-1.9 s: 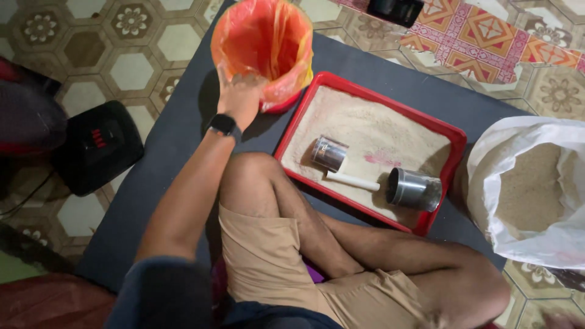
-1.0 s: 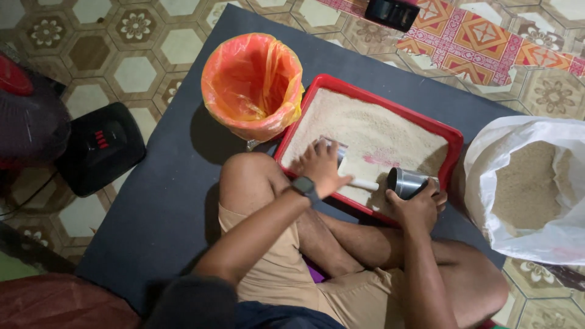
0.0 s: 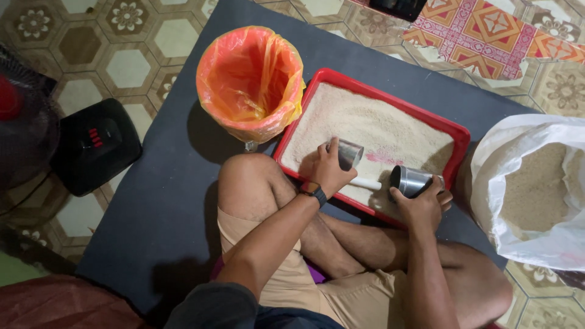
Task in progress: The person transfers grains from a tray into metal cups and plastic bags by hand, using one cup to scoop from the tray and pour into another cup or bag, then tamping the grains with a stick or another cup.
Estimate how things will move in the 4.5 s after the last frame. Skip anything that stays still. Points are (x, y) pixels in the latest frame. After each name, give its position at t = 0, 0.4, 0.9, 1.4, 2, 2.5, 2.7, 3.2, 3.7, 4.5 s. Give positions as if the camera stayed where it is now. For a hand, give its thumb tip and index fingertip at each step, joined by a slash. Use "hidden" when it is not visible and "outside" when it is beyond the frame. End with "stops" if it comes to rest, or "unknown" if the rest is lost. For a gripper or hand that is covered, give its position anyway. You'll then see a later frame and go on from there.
small metal cup: (346, 154) (370, 162) (350, 146) (329, 152) (335, 154) (327, 148) (322, 149) (353, 153) (378, 140) (365, 151)
large metal cup: (416, 183) (415, 181) (414, 176) (394, 102) (368, 131) (431, 154) (440, 160) (388, 160) (410, 165) (419, 162)
left hand: (352, 171)/(337, 138) (371, 176)/(354, 144) (355, 162)/(334, 132) (341, 165)/(320, 134) (347, 169)/(330, 135) (339, 163)/(322, 129) (335, 163)/(314, 133) (367, 166)/(347, 138) (380, 147)/(369, 127) (366, 171)/(369, 166)
right hand: (390, 186)/(435, 175) (391, 184)/(437, 173) (395, 189)/(436, 170) (377, 131)/(402, 85) (362, 163)/(373, 116) (404, 163)/(454, 148) (409, 172)/(456, 154) (364, 175)/(402, 156) (417, 170)/(426, 174) (417, 172)/(444, 174)

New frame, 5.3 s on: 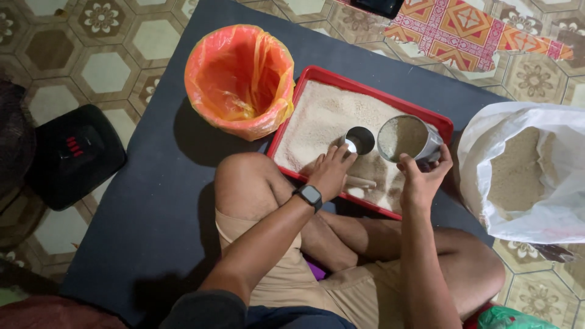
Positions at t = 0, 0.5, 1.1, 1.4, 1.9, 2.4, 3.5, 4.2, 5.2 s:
large metal cup: (409, 141) (416, 136) (418, 131) (419, 131) (421, 128) (421, 128) (427, 123) (427, 122) (423, 119)
short white pipe: (355, 181) (355, 181) (355, 181) (355, 181) (355, 181) (352, 182) (348, 172) (348, 159) (344, 153)
left hand: (344, 176)/(354, 155) (346, 176)/(357, 156) (346, 179)/(358, 158) (347, 179)/(356, 160) (342, 178)/(344, 174) (339, 178)/(340, 175) (331, 170)/(336, 159) (335, 169)/(339, 157) (338, 163)/(340, 158)
right hand: (402, 154)/(444, 147) (401, 151)/(454, 134) (396, 149)/(450, 127) (395, 149)/(450, 125) (398, 150)/(451, 124) (397, 149)/(450, 123) (402, 149)/(454, 120) (400, 149)/(453, 118) (397, 147)/(446, 116)

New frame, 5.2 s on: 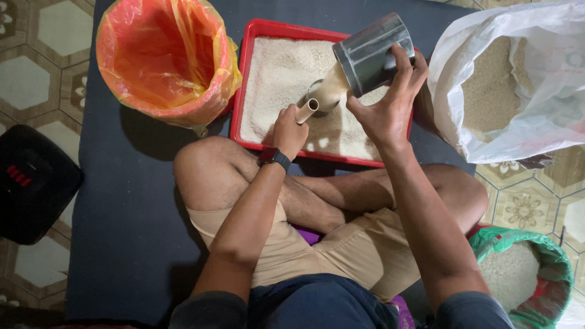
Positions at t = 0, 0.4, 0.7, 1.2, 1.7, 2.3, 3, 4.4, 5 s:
small metal cup: (323, 97) (323, 97) (323, 97) (323, 97) (323, 97) (323, 97) (323, 97) (319, 90) (287, 31)
large metal cup: (373, 55) (368, 54) (368, 54) (383, 106) (378, 106) (378, 105) (377, 106) stops
short white pipe: (304, 112) (313, 121) (308, 112) (300, 91) (317, 80) (325, 80) (318, 140) (314, 140) (314, 140)
left hand: (301, 124)/(301, 118) (308, 130)/(310, 105) (303, 122)/(301, 106) (304, 113)/(292, 98) (308, 101)/(302, 78) (307, 102)/(308, 79) (299, 135)/(308, 131) (331, 107)/(308, 73) (313, 42)/outside
right hand: (353, 94)/(396, 46) (349, 95)/(386, 49) (352, 95)/(381, 53) (360, 125)/(399, 96) (355, 122)/(394, 95) (356, 121)/(394, 95) (355, 122)/(396, 95) (354, 112)/(390, 101) (358, 110)/(395, 98)

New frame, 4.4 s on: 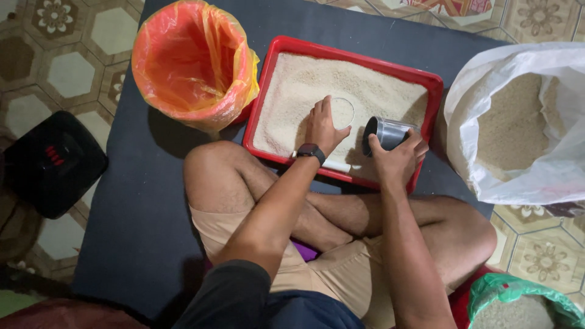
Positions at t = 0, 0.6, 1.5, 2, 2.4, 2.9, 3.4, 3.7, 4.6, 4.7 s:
small metal cup: (338, 113) (295, 60) (199, 50) (199, 42) (206, 40) (213, 42) (203, 49) (240, 56) (303, 134) (304, 132)
large metal cup: (391, 136) (390, 135) (391, 136) (392, 136) (392, 136) (391, 135) (391, 135) (392, 136) (405, 135) (405, 135)
left hand: (349, 131)/(329, 96) (324, 70)/(267, 30) (181, 36)/(152, 29) (176, 29)/(163, 23) (179, 24)/(190, 17) (184, 27)/(194, 19) (190, 33)/(160, 32) (230, 43)/(198, 25) (308, 118)/(286, 126) (306, 117)/(286, 126)
right hand: (370, 138)/(409, 131) (374, 136)/(415, 128) (372, 141)/(413, 130) (374, 144)/(415, 130) (374, 144)/(415, 128) (374, 144)/(415, 128) (372, 143)/(412, 128) (374, 142)/(414, 128) (379, 145)/(422, 128) (379, 147)/(424, 130)

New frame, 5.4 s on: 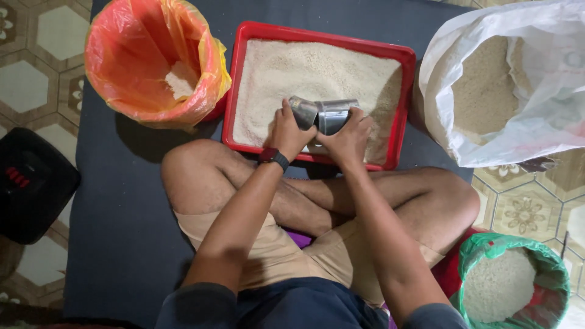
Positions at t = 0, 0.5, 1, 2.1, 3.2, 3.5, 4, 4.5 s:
small metal cup: (303, 112) (278, 101) (288, 112) (324, 99) stops
large metal cup: (337, 116) (369, 83) (324, 92) (374, 98) (375, 91) stops
left hand: (314, 132)/(284, 99) (294, 113)/(255, 96) (304, 129)/(267, 101) (326, 121)/(336, 103) (323, 147)/(328, 122) (323, 148)/(327, 125) (327, 146)/(329, 130) (327, 144)/(328, 133)
right hand: (313, 133)/(351, 110) (351, 97)/(389, 76) (312, 118)/(332, 85) (365, 111)/(410, 94) (347, 117)/(399, 88) (344, 117)/(395, 88) (346, 117)/(393, 88) (344, 118)/(390, 89)

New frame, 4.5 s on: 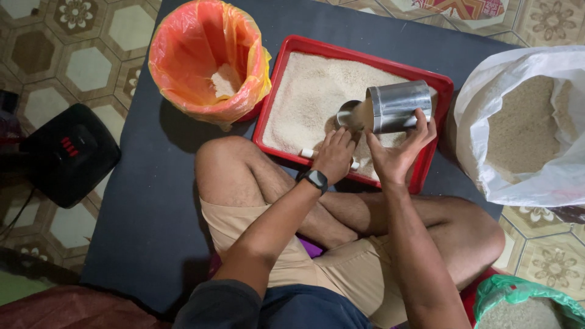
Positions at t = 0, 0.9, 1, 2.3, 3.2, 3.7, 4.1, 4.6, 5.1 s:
large metal cup: (399, 107) (396, 106) (396, 105) (415, 123) (385, 142) (392, 110) (417, 107) (422, 125) (420, 127)
short white pipe: (330, 159) (331, 159) (334, 159) (344, 146) (334, 109) (330, 107) (344, 118) (360, 118) (351, 97)
left hand: (348, 155)/(351, 144) (328, 166)/(326, 156) (330, 165)/(329, 155) (332, 152)/(335, 140) (327, 126)/(325, 108) (323, 124)/(322, 108) (332, 129)/(336, 115) (348, 128)/(350, 115) (341, 109)/(342, 99)
right hand: (368, 131)/(418, 108) (368, 130)/(413, 109) (368, 131)/(410, 108) (390, 141)/(428, 113) (365, 148)/(407, 139) (369, 139)/(409, 107) (384, 134)/(432, 109) (389, 139)/(441, 121) (388, 139)/(443, 122)

